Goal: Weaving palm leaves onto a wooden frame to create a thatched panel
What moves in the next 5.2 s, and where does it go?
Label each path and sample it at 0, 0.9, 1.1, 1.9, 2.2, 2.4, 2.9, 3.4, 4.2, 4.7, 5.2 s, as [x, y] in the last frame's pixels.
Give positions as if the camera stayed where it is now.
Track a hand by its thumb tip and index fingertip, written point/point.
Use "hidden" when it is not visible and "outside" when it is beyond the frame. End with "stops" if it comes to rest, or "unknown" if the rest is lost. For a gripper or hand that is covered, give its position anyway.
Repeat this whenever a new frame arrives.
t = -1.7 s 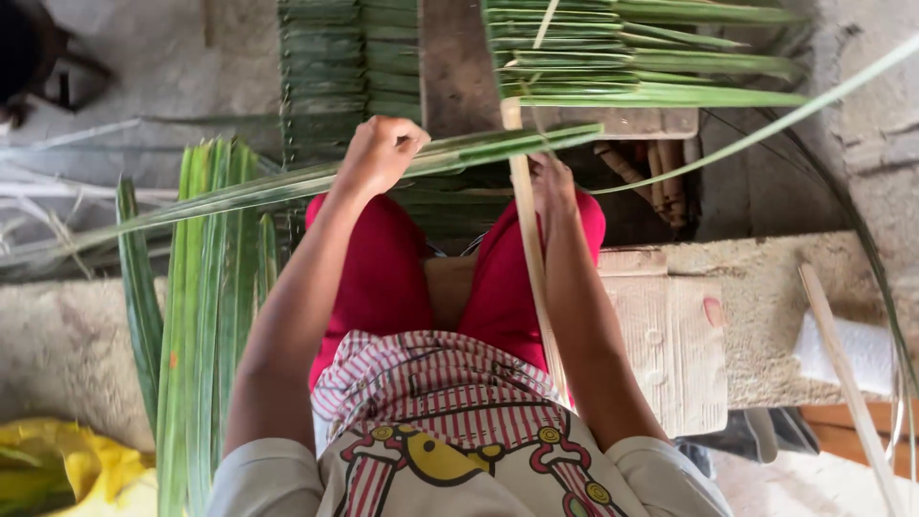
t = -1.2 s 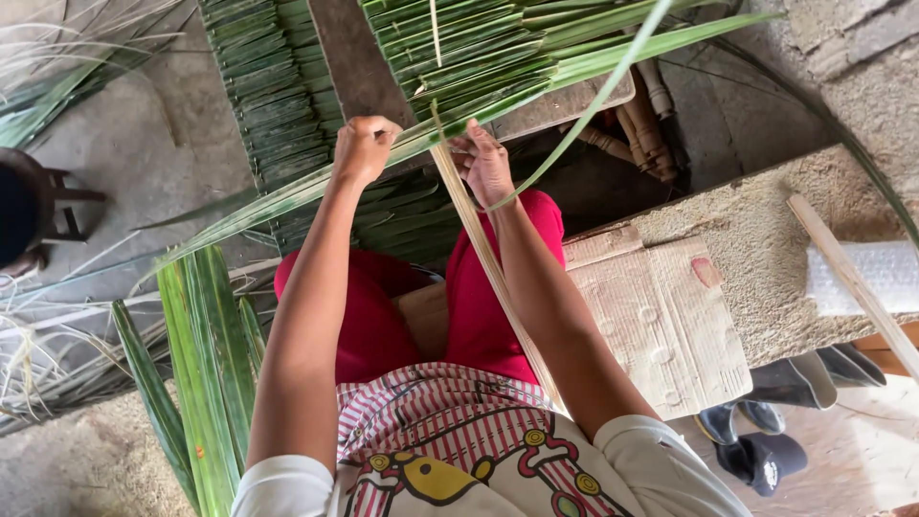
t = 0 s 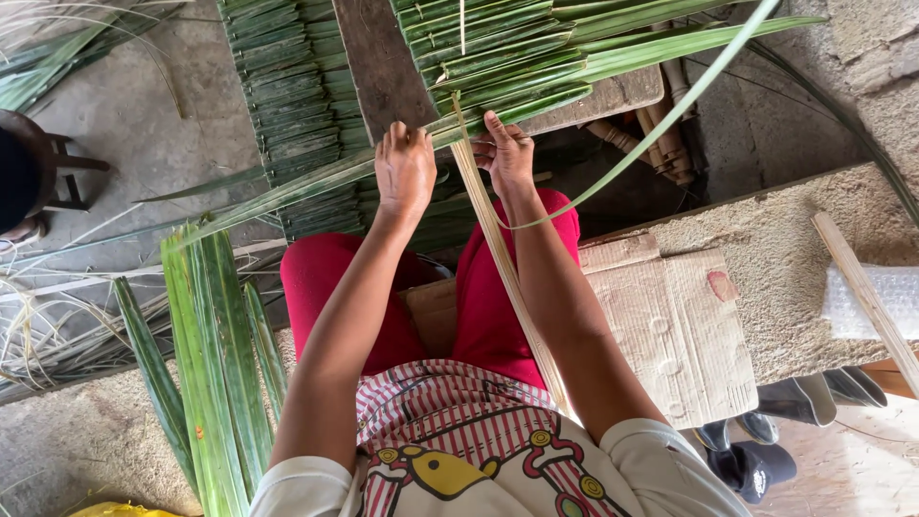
long green palm leaf: [366, 162] [478, 122] [501, 120] [495, 121] [497, 120] [500, 120] [499, 118] [493, 118] [496, 109] [493, 108] [490, 103]
palm thatch panel on a wooden stick: [503, 55] [507, 47] [507, 46] [480, 34] [480, 34] [480, 34] [476, 34] [475, 36] [479, 36] [480, 47] [479, 45]
left hand: [425, 141]/[419, 141] [465, 118]/[454, 132] [465, 112]/[454, 127] [441, 134]/[434, 112] [441, 122]/[437, 113] [450, 110]/[449, 112] [432, 103]/[454, 118] [433, 123]/[437, 117] [436, 116]/[448, 119] [431, 112]/[440, 137] [430, 105]/[441, 131]
right hand: [488, 111]/[494, 134] [488, 105]/[493, 128] [520, 105]/[496, 153] [523, 108]/[532, 124] [523, 105]/[531, 121] [526, 107]/[536, 123] [522, 103]/[530, 119] [519, 104]/[524, 121] [514, 91]/[518, 113] [516, 82]/[516, 103] [515, 76]/[513, 99]

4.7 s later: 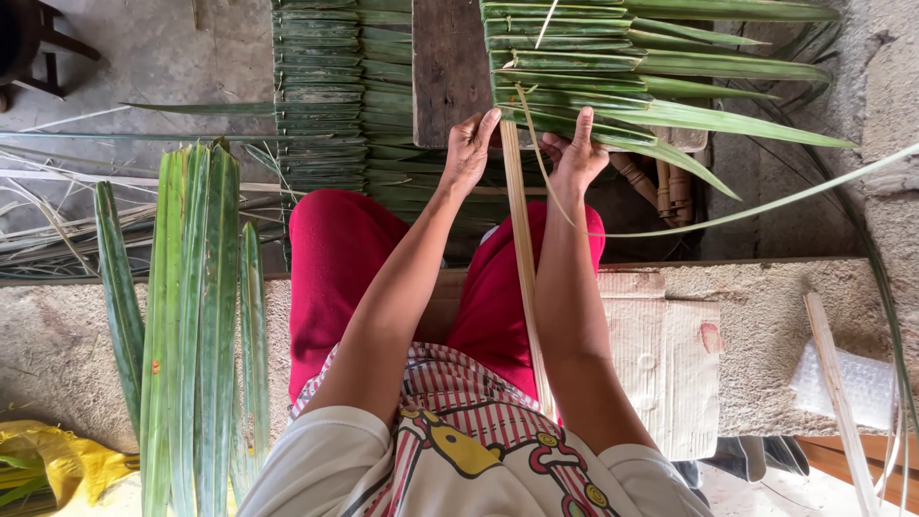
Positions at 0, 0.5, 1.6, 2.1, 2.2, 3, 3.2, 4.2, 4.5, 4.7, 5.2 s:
long green palm leaf: [557, 125] [557, 120] [575, 116] [570, 114] [571, 111] [573, 115] [571, 112] [571, 115] [573, 116] [574, 115] [585, 137]
palm thatch panel on a wooden stick: [567, 63] [568, 61] [589, 60] [585, 56] [582, 50] [582, 39] [579, 42] [573, 48] [571, 51] [574, 45] [552, 35]
thin pale stitching strip: [732, 218] [732, 218] [732, 218] [732, 218] [732, 218] [780, 263] [722, 197] [626, 286] [617, 329] [608, 299] [608, 299]
left hand: [496, 113]/[496, 139] [499, 106]/[499, 134] [517, 107]/[494, 132] [523, 105]/[505, 131] [483, 78]/[477, 95] [542, 21]/[542, 7] [524, 24]/[523, 24] [514, 96]/[511, 106] [525, 96]/[517, 107] [472, 108]/[474, 86] [229, 323]/[224, 315]
right hand: [589, 107]/[578, 126] [590, 101]/[576, 121] [595, 100]/[582, 120] [537, 97]/[533, 117] [534, 98]/[534, 117] [532, 100]/[541, 114] [537, 96]/[555, 123] [530, 100]/[549, 121] [532, 96]/[550, 119] [542, 93]/[532, 99] [533, 149]/[520, 148]

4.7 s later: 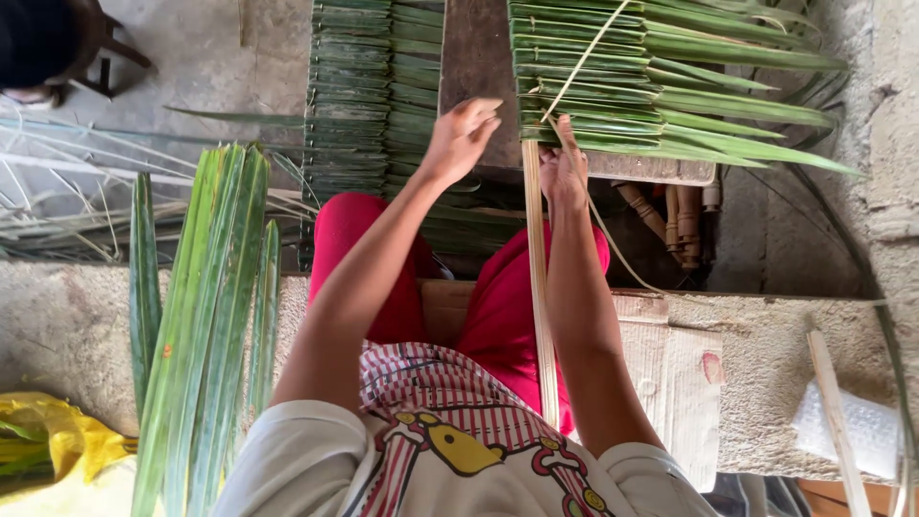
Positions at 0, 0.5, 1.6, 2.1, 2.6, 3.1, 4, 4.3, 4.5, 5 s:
long green palm leaf: [592, 138] [601, 157] [593, 164] [595, 160] [602, 164] [603, 163] [601, 163] [599, 165] hidden hidden
long green palm leaf: hidden hidden [191, 400] [126, 414] [96, 399] [126, 345] [295, 185] [301, 172] [309, 173] [358, 175]
palm thatch panel on a wooden stick: [596, 75] [579, 62] [551, 58] [558, 34] [580, 29] [576, 22] [578, 28] [581, 39] [595, 52] [596, 133]
left hand: [499, 124]/[502, 104] [253, 306]/[250, 298] [243, 355]/[212, 358] [154, 364]/[141, 346] [200, 318]/[217, 302] [251, 284]/[266, 273] [428, 184]/[434, 179] [453, 174]/[456, 162] [463, 166]/[463, 157] [473, 162]/[480, 160]
right hand: [564, 116]/[553, 121] [552, 166]/[539, 165] [564, 198]/[542, 196] [548, 209]/[545, 201] [546, 210]/[538, 212] [545, 212]/[540, 213] [546, 210]/[534, 210] [540, 213]/[534, 210] [540, 214]/[537, 210] [552, 214]/[547, 200]

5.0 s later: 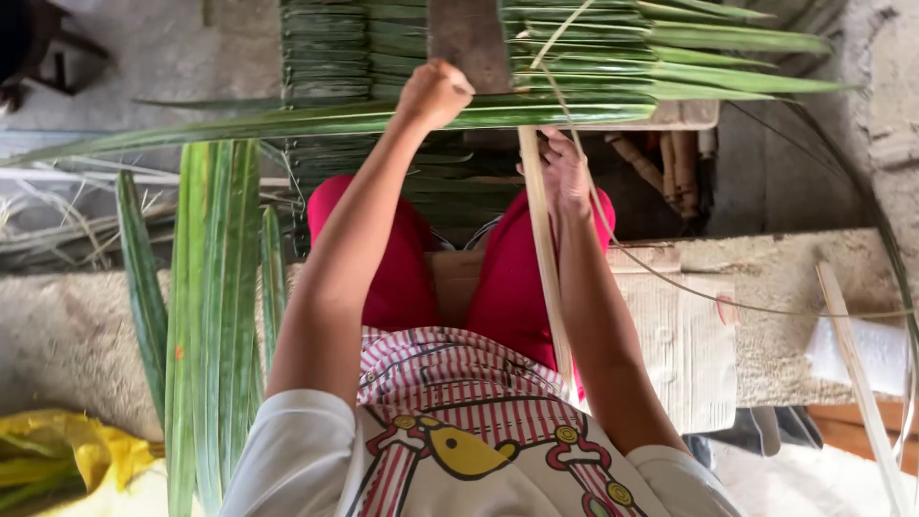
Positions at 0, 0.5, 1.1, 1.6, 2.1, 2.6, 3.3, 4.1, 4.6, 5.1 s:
long green palm leaf: [352, 119] [379, 116] [393, 122] [397, 156] [530, 114] [573, 110] [564, 123] [566, 106] [569, 101] [569, 99]
palm thatch panel on a wooden stick: [589, 50] [589, 49] [580, 59] [574, 51] [574, 46] [584, 39] [572, 23] [573, 16] stops
left hand: [467, 95]/[474, 93] [461, 94]/[469, 92] [473, 109]/[462, 114] [527, 112]/[486, 128] [518, 105]/[498, 124] [530, 97]/[513, 103] [502, 108]/[504, 98] [503, 92]/[499, 81] stops
right hand: [551, 141]/[544, 129] [562, 101]/[562, 127] [547, 103]/[546, 123] [539, 102]/[539, 123] [537, 102]/[539, 120] [597, 101]/[565, 135] [590, 123]/[583, 134] [597, 101]/[585, 117] [599, 91]/[586, 107] [600, 86]/[586, 106]

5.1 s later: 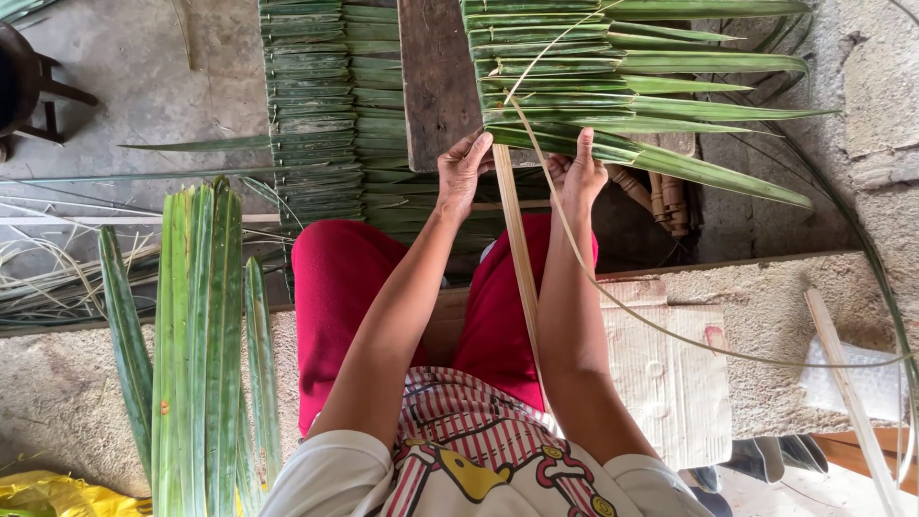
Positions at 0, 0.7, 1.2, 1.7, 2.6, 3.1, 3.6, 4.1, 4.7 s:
long green palm leaf: [560, 141] [569, 128] [572, 129] [571, 127] [580, 122] [584, 114] [590, 122] [586, 125] [578, 131]
thin pale stitching strip: [682, 339] [682, 339] [682, 339] [687, 346] [635, 250] [686, 245] [675, 279] [678, 302] [673, 301]
left hand: [490, 137]/[487, 127] [498, 124]/[494, 131] [495, 123]/[494, 140] [512, 94]/[507, 79] [498, 122]/[511, 124] [464, 121]/[476, 113] [504, 127]/[512, 131] [503, 131]/[509, 138] [510, 138]/[516, 140]
right hand: [590, 128]/[578, 146] [599, 110]/[584, 132] [529, 113]/[522, 144] [522, 112]/[519, 117] [528, 100]/[535, 116] [530, 87]/[543, 107] [533, 100]/[547, 118] [534, 102]/[543, 118] [528, 104]/[537, 124]

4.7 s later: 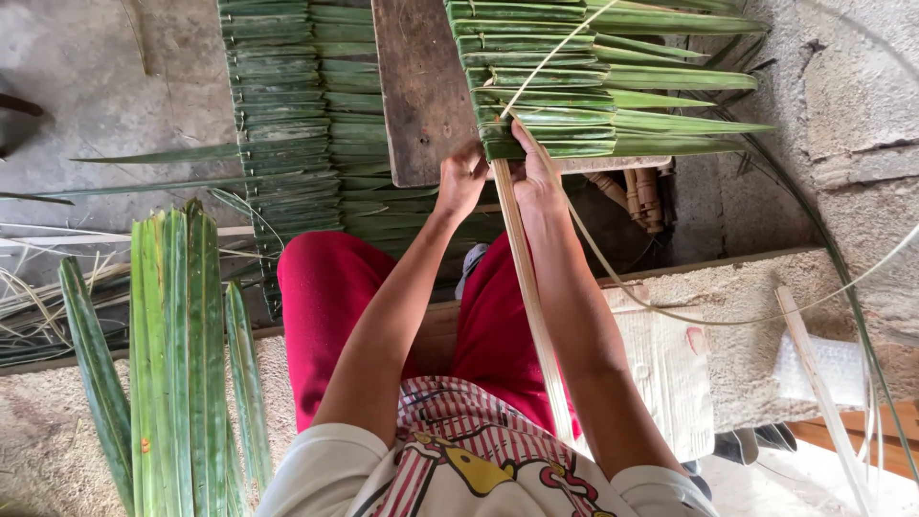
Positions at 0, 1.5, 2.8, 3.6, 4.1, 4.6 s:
thin pale stitching strip: [661, 312] hidden [538, 74] [509, 90] [748, 81] [655, 85]
right hand: [509, 115]/[518, 134] [499, 121]/[516, 142] [499, 133]/[502, 136] [501, 128]/[507, 152] [498, 128]/[500, 148] [497, 124]/[501, 145]

